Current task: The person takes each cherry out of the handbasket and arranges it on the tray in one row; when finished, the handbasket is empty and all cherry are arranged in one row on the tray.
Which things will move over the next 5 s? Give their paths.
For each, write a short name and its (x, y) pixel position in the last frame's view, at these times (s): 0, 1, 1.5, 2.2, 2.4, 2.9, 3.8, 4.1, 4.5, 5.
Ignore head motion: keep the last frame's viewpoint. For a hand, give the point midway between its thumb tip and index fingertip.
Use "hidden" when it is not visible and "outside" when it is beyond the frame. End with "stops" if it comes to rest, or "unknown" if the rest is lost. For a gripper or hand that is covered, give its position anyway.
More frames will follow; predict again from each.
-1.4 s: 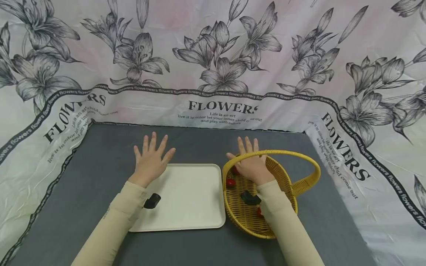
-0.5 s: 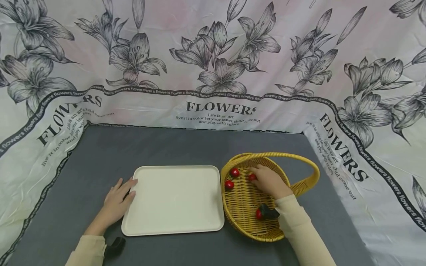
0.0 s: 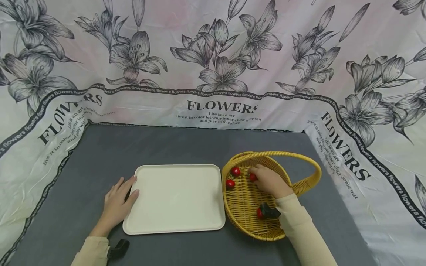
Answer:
red cherry: (253, 177) (226, 204) (165, 192) (145, 181) stops
right hand: (254, 177) (225, 205) (166, 193) (148, 181) (148, 182) (155, 183) (265, 173) (260, 172) (260, 179) (262, 175)

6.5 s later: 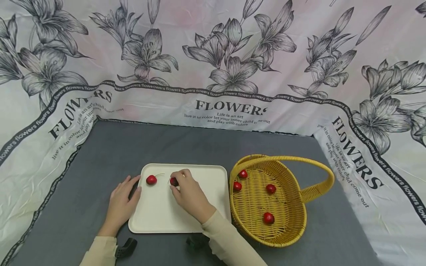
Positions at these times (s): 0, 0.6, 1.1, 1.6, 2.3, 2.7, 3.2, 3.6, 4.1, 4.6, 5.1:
red cherry: (268, 219) (268, 219) (268, 219) (268, 219) (268, 219) (268, 218) (269, 208) (259, 199) (232, 188) (183, 178) (180, 180)
right hand: (176, 181) (170, 180) (168, 179) (184, 205) (265, 214) (266, 218) (267, 208) (257, 197) (228, 187) (184, 179) (183, 179)

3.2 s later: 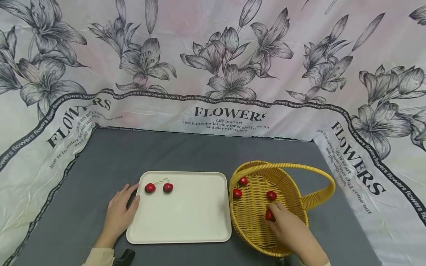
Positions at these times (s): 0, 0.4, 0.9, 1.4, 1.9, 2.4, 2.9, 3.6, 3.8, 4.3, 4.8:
red cherry: (270, 215) (259, 206) (231, 195) (181, 186) stops
right hand: (267, 215) (256, 204) (226, 194) (182, 187) (182, 186) (181, 185) (184, 186) (260, 191) (267, 190) (268, 195) (268, 195)

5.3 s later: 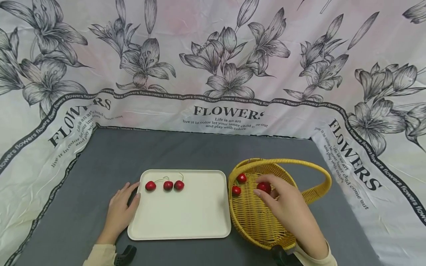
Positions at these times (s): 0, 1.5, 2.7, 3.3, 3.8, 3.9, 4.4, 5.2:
red cherry: (264, 188) (189, 186) stops
red cherry: (242, 178) (242, 178) (242, 178) (242, 178) (243, 179) (243, 179) (249, 178) (203, 204)
right hand: (257, 187) (191, 185) (228, 197) (247, 179) (243, 181) (243, 181) (249, 180) (203, 204)

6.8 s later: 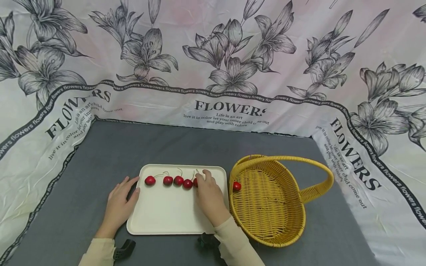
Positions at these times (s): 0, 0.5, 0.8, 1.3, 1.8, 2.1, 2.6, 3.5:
red cherry: (237, 186) (237, 186) (237, 186) (237, 186) (236, 186) (243, 182) (239, 197) hidden
right hand: (201, 181) (234, 191) (257, 182) (241, 186) (238, 189) (245, 186) (234, 198) unknown

